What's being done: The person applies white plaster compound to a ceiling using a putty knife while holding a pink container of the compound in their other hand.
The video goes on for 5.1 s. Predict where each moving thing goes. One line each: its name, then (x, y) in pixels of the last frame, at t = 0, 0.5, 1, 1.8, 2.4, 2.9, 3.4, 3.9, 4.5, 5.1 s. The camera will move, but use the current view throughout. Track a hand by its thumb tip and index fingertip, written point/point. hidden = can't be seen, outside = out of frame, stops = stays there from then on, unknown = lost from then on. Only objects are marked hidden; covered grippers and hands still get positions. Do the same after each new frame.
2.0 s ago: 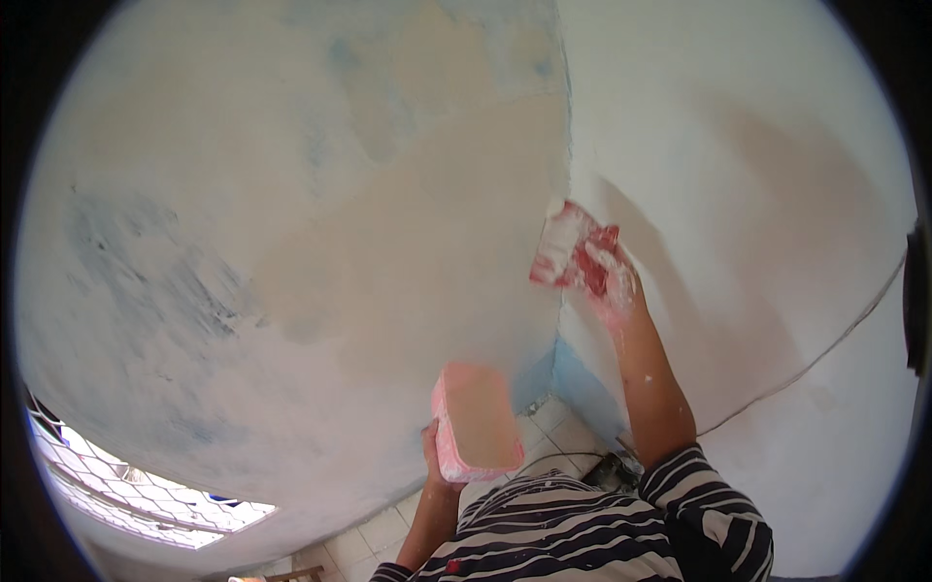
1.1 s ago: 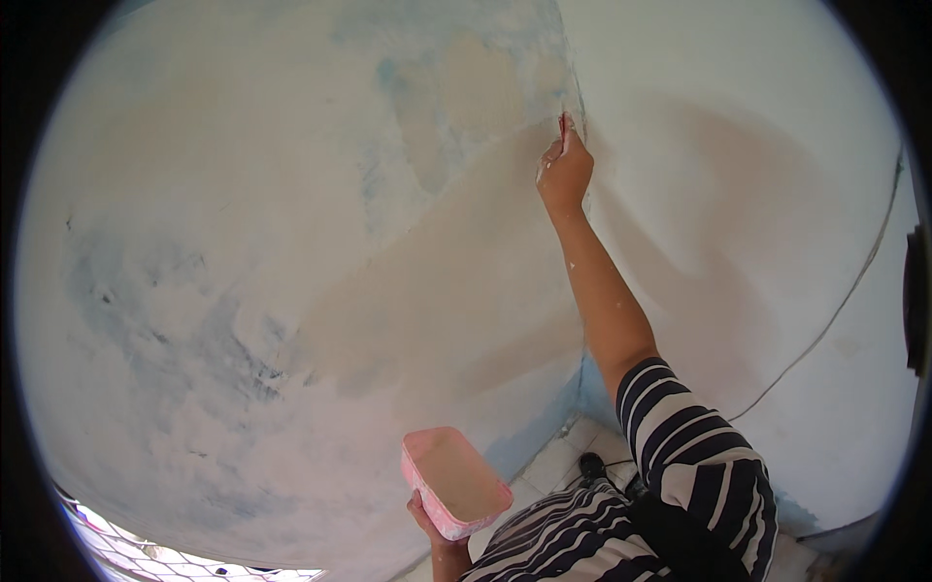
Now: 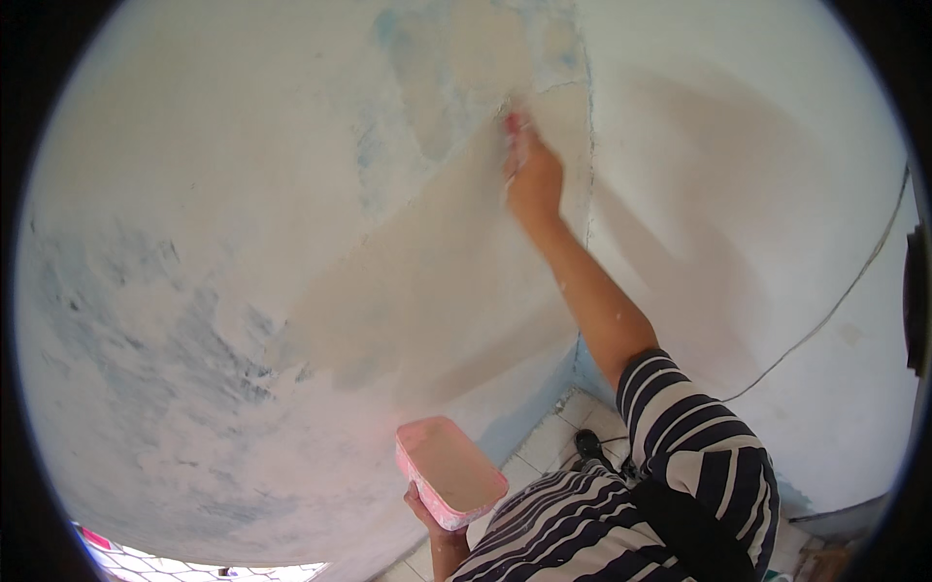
red putty knife: (514, 131) (502, 160) (475, 189) (525, 191) (555, 220) (601, 202) (592, 167) (593, 153) (603, 150) (448, 182)
right hand: (509, 145)/(512, 121) (504, 172)/(500, 156) (477, 199)/(476, 189) (533, 217)/(524, 190) (550, 225)/(549, 185) (590, 214)/(594, 183) (585, 181)/(585, 148) (562, 168)/(566, 129) (591, 156)/(600, 130) (476, 195)/(463, 169)

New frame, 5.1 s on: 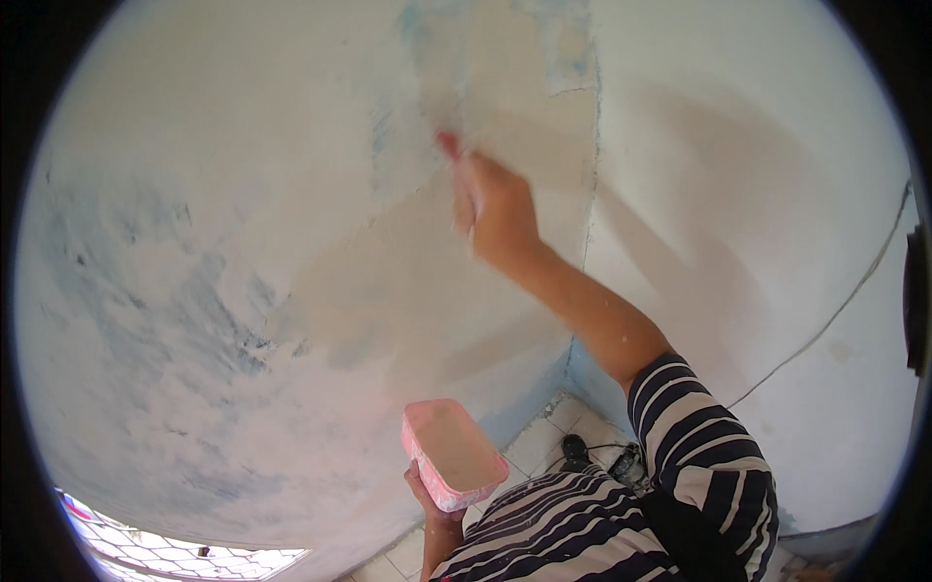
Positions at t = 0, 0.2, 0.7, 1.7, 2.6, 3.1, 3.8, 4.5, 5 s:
red putty knife: (451, 151) (545, 102) (502, 125) (455, 150) (522, 167) (594, 97) (391, 192) (544, 166) (601, 94)
pink plaster container: (453, 454) (454, 455) (456, 456) (443, 469) (440, 476) (446, 467) (435, 465) (431, 472) (426, 481)
right hand: (478, 161)/(464, 139) (542, 115)/(536, 90) (479, 156)/(469, 131) (443, 184)/(445, 148) (499, 189)/(497, 162) (584, 105)/(588, 80) (415, 242)/(400, 186) (521, 197)/(521, 149) (600, 104)/(592, 81)

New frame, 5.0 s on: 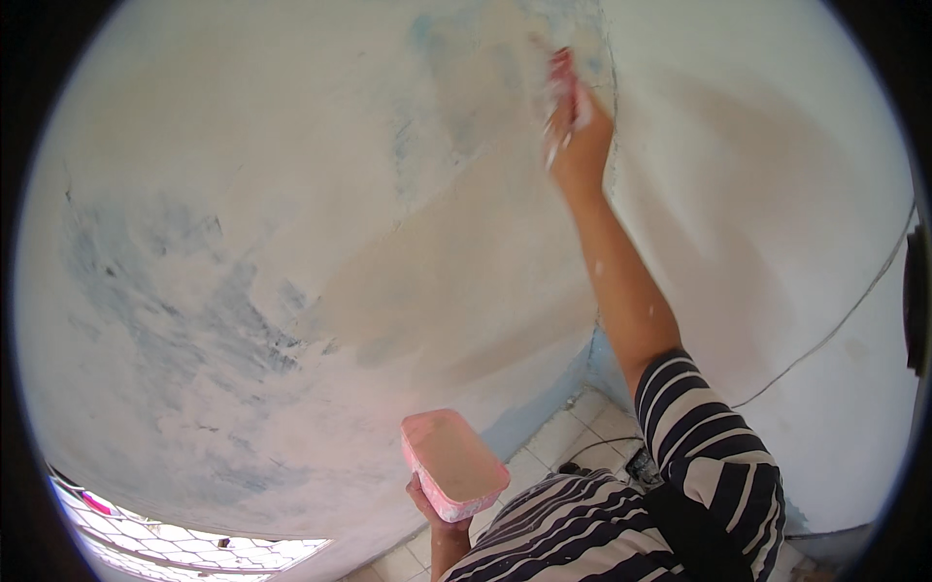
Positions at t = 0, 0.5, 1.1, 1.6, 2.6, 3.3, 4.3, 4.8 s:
red putty knife: (561, 81) (583, 85) (517, 94) (500, 177) (568, 216) (566, 247) (497, 160) (504, 84)
pink plaster container: (454, 464) (447, 458) (447, 443) (451, 442) (432, 467) (435, 463) (473, 448) (478, 441)
left hand: (411, 473)/(434, 447) (405, 465)/(428, 442) (406, 455)/(427, 428) (410, 454)/(431, 431) (390, 467)/(416, 450) (395, 460)/(423, 445) (432, 454)/(455, 434) (436, 449)/(457, 426)
right hand: (561, 91)/(550, 71) (565, 98)/(563, 68) (509, 124)/(507, 92) (505, 209)/(507, 163) (596, 231)/(600, 212) (596, 267)/(573, 224) (502, 145)/(506, 130) (512, 81)/(517, 71)

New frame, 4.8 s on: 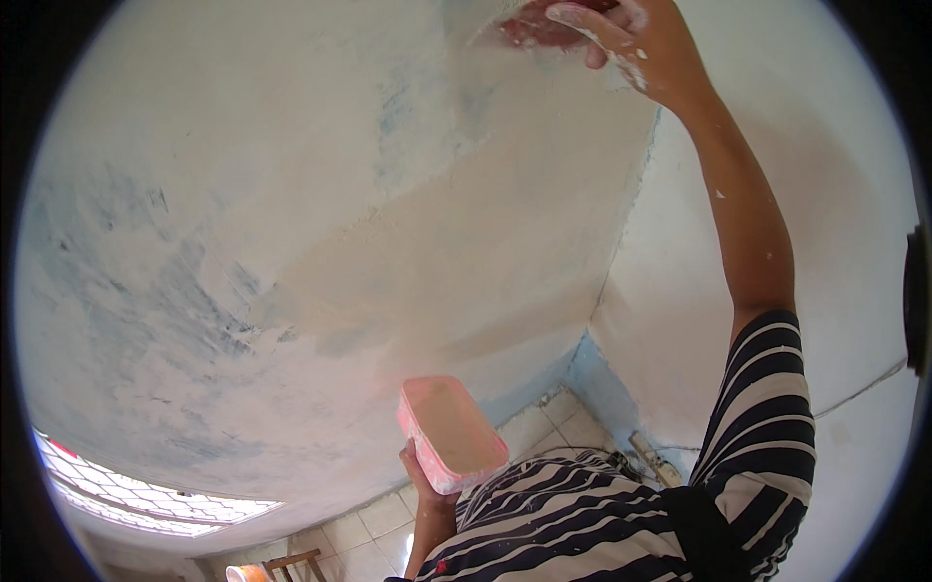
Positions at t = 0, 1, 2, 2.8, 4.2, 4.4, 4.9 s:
red putty knife: (536, 25) (549, 19) outside (586, 29) (597, 177) (587, 148) (583, 162)
pink plaster container: (451, 434) (479, 433) (478, 433) (482, 436) hidden (485, 438) (491, 434)
left hand: (405, 439)/(430, 415) (436, 442)/(460, 415) stops
right hand: (547, 21)/(553, 14) (549, 38)/(559, 17) (559, 20)/(560, 5) (595, 36)/(598, 30) (599, 167)/(609, 161) (595, 145)/(606, 138) (579, 156)/(588, 143)

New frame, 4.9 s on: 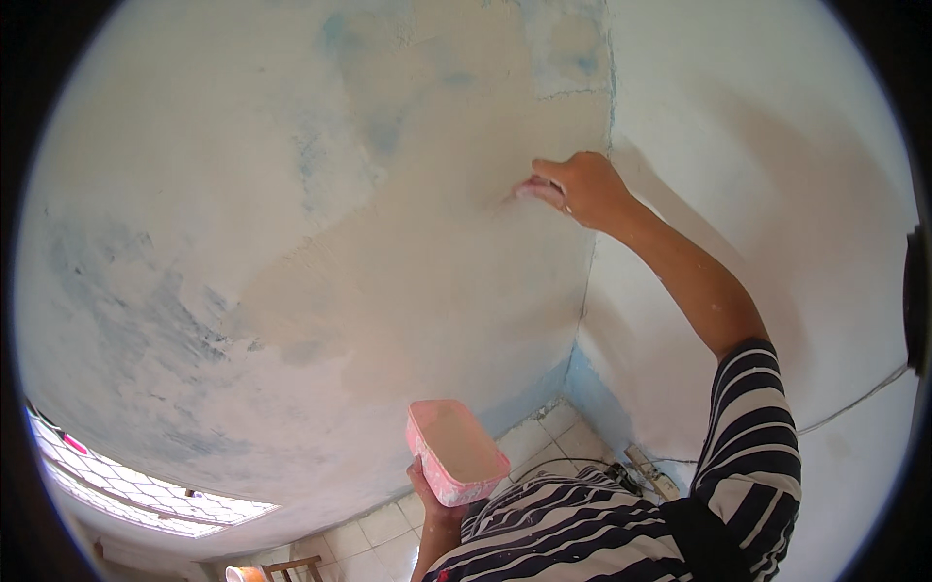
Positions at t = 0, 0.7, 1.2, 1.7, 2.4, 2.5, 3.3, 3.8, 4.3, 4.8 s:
red putty knife: (533, 186) (452, 111) outside outside outside outside outside outside outside outside
pink plaster container: (456, 453) (457, 433) (443, 420) (442, 418) (440, 418) (442, 419) (444, 418) (447, 424) (453, 418) (478, 403)
left hand: (414, 457)/(440, 435) (415, 434)/(444, 414) (400, 421)/(432, 403) (399, 418)/(429, 399) (398, 419)/(429, 399) (400, 419)/(432, 398) (401, 419)/(434, 398) (403, 423)/(435, 406) (412, 421)/(440, 401) (435, 410)/(462, 387)
right hand: (527, 182)/(539, 167) (458, 92)/(470, 73) outside outside outside outside outside outside outside outside

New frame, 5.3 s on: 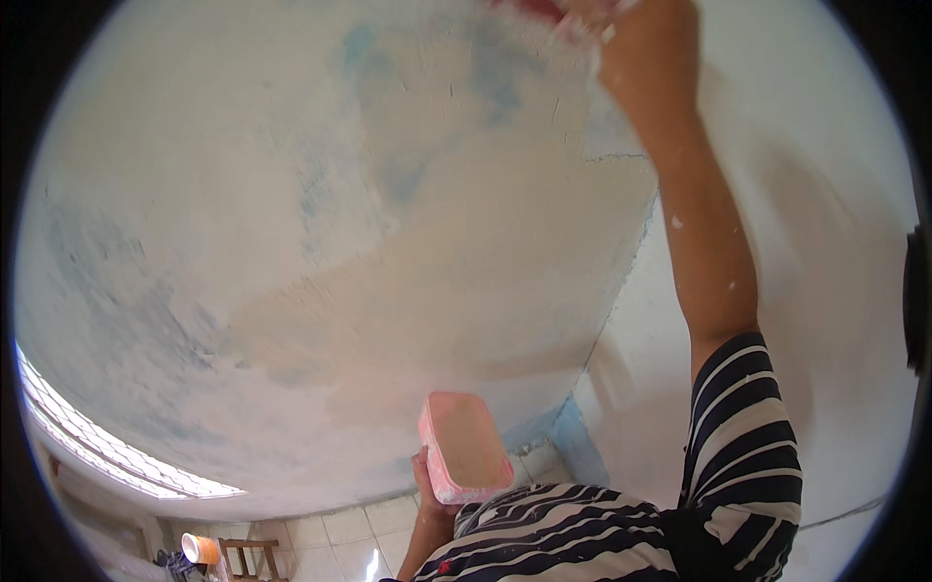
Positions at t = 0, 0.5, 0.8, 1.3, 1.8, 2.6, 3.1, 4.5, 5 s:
red putty knife: (539, 10) outside (512, 33) (580, 17) outside outside (489, 25) (522, 64) (468, 77)
pink plaster container: (465, 447) (459, 436) (464, 435) (460, 440) (457, 444) (451, 446) (449, 445) (445, 452) (446, 452)
left hand: (424, 446)/(454, 428) (418, 432)/(450, 417) (422, 430)/(454, 418) (416, 434)/(449, 422) (412, 439)/(444, 425) (403, 444)/(436, 427) (404, 441)/(438, 426) (398, 448)/(432, 431) (394, 449)/(429, 430)
right hand: outside outside outside/(550, 12) outside/(600, 15) outside outside outside (531, 55)/(545, 52) (474, 51)/(490, 42)

